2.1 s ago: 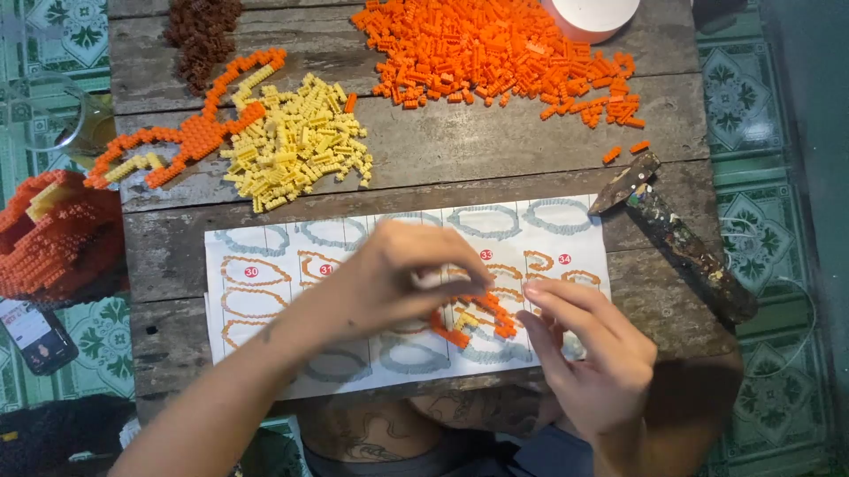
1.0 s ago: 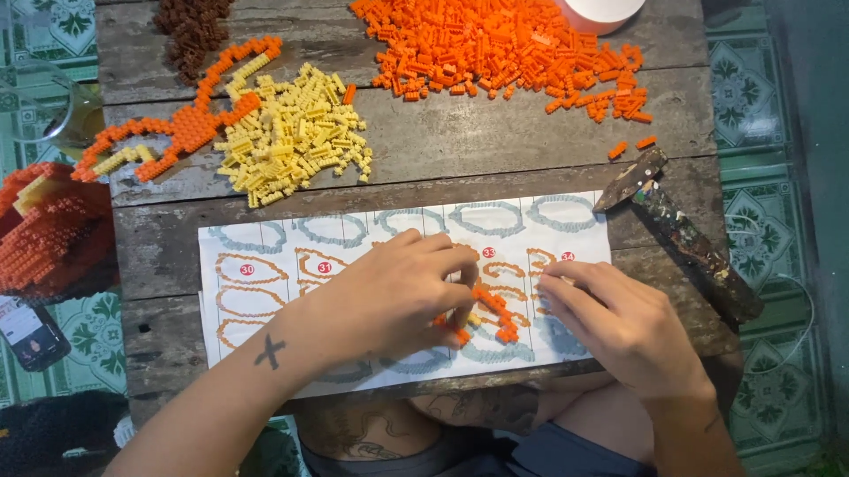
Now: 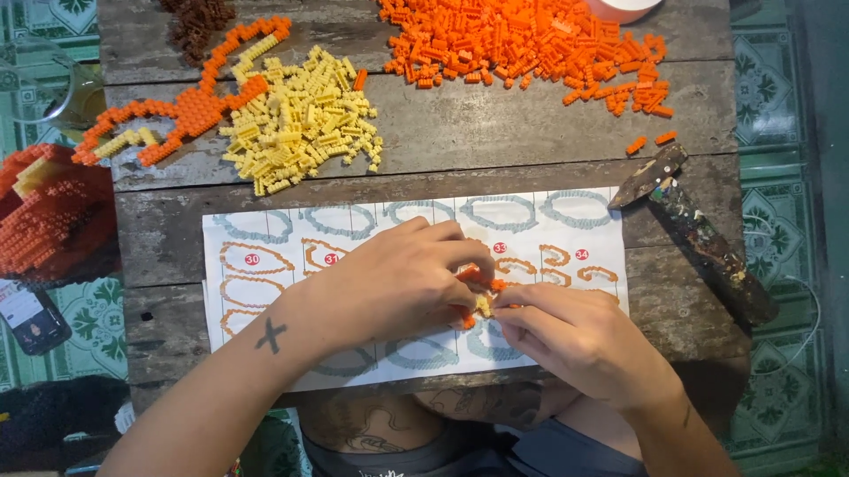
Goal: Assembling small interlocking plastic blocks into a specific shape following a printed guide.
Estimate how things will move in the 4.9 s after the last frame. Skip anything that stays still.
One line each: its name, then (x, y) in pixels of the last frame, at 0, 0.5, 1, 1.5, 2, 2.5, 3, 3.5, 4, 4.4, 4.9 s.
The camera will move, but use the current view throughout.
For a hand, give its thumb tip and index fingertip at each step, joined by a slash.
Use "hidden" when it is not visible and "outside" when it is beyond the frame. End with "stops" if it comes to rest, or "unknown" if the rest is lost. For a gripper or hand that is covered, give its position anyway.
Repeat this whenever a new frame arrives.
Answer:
curved orange and yellow block assembly: (475, 299) (476, 300) (476, 308) (482, 302) (496, 289) (496, 285) (481, 294) stops
left hand: (475, 309)/(453, 310) (475, 312)/(459, 309) (468, 322)/(454, 308) (478, 346)/(467, 292) (491, 329)/(469, 304) (493, 324)/(472, 304) (475, 264)/(466, 275) (454, 239)/(437, 247) (447, 239)/(416, 256) (446, 236)/(413, 264) (443, 243)/(414, 262)
right hand: (502, 322)/(506, 319) (510, 324)/(508, 321) (557, 333)/(553, 323) (532, 321)/(543, 296) (530, 307)/(538, 291) (530, 307)/(540, 293) (532, 306)/(539, 296) (535, 313)/(541, 308) (531, 327)/(540, 324) stops

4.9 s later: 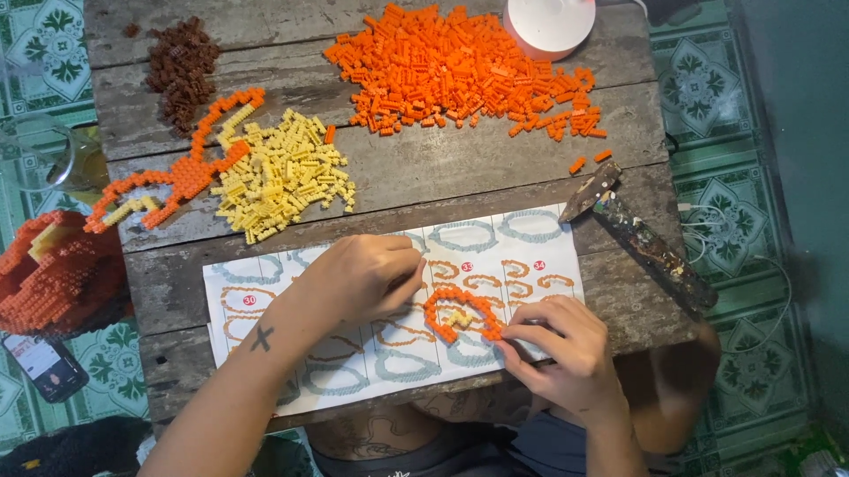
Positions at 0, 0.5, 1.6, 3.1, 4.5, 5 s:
curved orange and yellow block assembly: (454, 314) (455, 313) (456, 317) (468, 326) (465, 340) (464, 338)
left hand: (418, 268)/(393, 288) (438, 279)/(403, 290) (434, 287)/(403, 302) (469, 312)/(464, 310) (466, 327)/(460, 330) (466, 324)/(461, 327)
right hand: (496, 338)/(505, 336) (495, 338)/(505, 337) (498, 348)/(511, 350) (487, 311)/(486, 301) (478, 336)/(481, 325) (483, 333)/(482, 332)

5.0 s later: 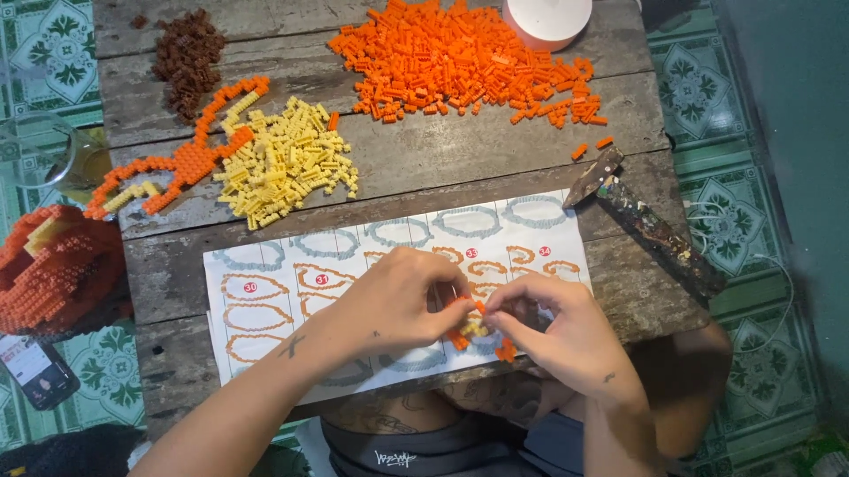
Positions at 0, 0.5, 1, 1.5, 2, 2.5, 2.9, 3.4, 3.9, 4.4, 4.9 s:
curved orange and yellow block assembly: (470, 325) (464, 308) (457, 322) (452, 311) stops
strip of joined orange blocks: hidden hidden (525, 276) (432, 192) (424, 185) (418, 184) (423, 187) (418, 190) (414, 189) (423, 192) (425, 186)
left hand: (472, 307)/(467, 312) (459, 290)/(456, 294) (462, 278)/(461, 274) (422, 206)/(425, 187) (422, 195)/(427, 180) (419, 192)/(421, 170) (418, 193)/(428, 168) (425, 201)/(424, 173) (417, 195)/(424, 172) (414, 196)/(418, 179) (424, 192)/(428, 174)
right hand: (489, 319)/(488, 317) (486, 303)/(472, 294) (553, 266)/(554, 246) (456, 197)/(450, 180) (449, 184)/(452, 171) (449, 186)/(447, 171) (440, 192)/(437, 179) (460, 165)/(446, 144) (453, 176)/(445, 164) (439, 196)/(430, 185) (438, 193)/(433, 179)

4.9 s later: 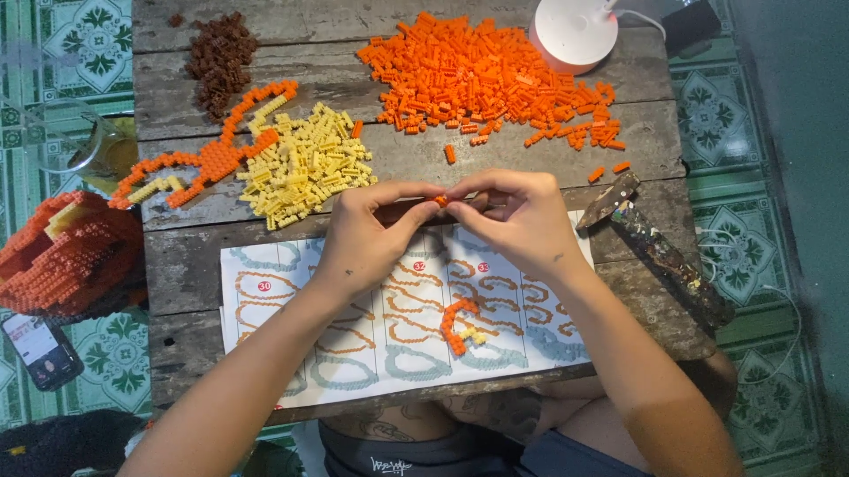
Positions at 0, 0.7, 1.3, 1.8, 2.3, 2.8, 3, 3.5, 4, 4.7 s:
strip of joined orange blocks: (440, 200) (448, 212) (450, 202) (450, 201) (455, 206) (454, 206) (468, 198) (464, 189) stops
left hand: (439, 206)/(444, 189) (436, 215)/(449, 199) (440, 207)/(447, 195) (440, 208)/(449, 193) (443, 212)/(453, 204) (443, 208)/(452, 203) (447, 214)/(457, 211) (440, 213)/(451, 201) (457, 280)/(468, 273) (457, 307)/(438, 314)
right hand: (453, 208)/(449, 193) (456, 223)/(455, 211) (451, 217)/(462, 199) (455, 205)/(454, 197) (458, 214)/(460, 201) (459, 216)/(458, 201) (465, 211)/(470, 193) (486, 187)/(482, 176) (489, 364)/(490, 351) (485, 359)/(493, 350)

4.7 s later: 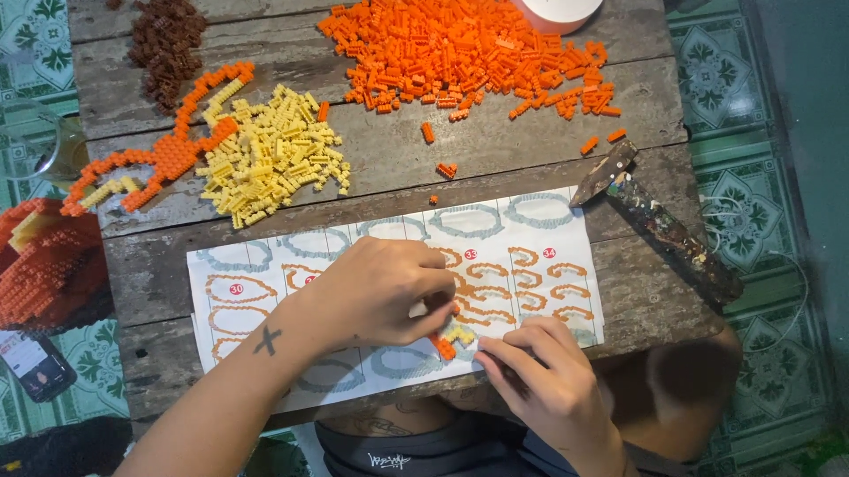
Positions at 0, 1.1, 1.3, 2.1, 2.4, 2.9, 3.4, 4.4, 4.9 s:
curved orange and yellow block assembly: (450, 331) (455, 330) (456, 329) (454, 327) (461, 320) (480, 323) (472, 333) (436, 323) (431, 324)
left hand: (446, 300)/(427, 308) (447, 303)/(416, 311) (446, 303)/(419, 308) (446, 303)/(422, 307) (451, 340)/(452, 320) (471, 320)/(470, 318) (463, 340)/(460, 341) (344, 184)/(346, 181) (312, 188)/(304, 174)
right hand: (479, 353)/(486, 343) (486, 343)/(488, 325) (488, 339)/(491, 319) (490, 339)/(479, 318) (485, 336)/(487, 320) (514, 331)/(501, 322) (497, 339)/(494, 326) (486, 336)/(461, 329) (484, 335)/(460, 328)

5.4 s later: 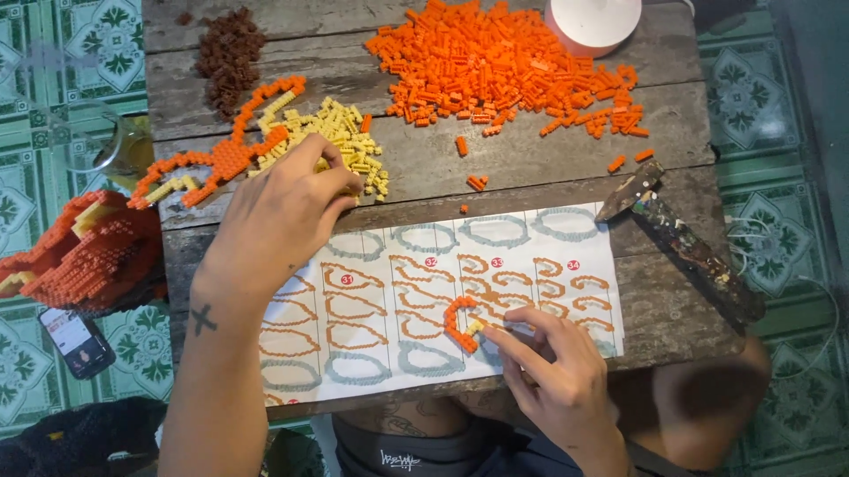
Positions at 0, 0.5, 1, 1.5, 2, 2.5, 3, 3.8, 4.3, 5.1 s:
small yellow block: hidden hidden hidden hidden hidden hidden (386, 184) (499, 299) hidden hidden
left hand: (354, 202)/(349, 191) (355, 194)/(337, 193) (353, 190)/(342, 189) (348, 171)/(352, 159) (298, 156)/(292, 146) (376, 200)/(376, 182) (375, 193)/(376, 176) (511, 311)/(520, 307) (494, 286)/(491, 273) (485, 285)/(494, 270)
right hand: (505, 344)/(487, 332) (506, 344)/(489, 333) (507, 345)/(487, 332) (505, 345)/(487, 332) (505, 345)/(487, 332) (506, 345)/(488, 333) (505, 347)/(487, 334) (513, 316)/(505, 304) (542, 298)/(546, 292) (537, 295)/(534, 287)

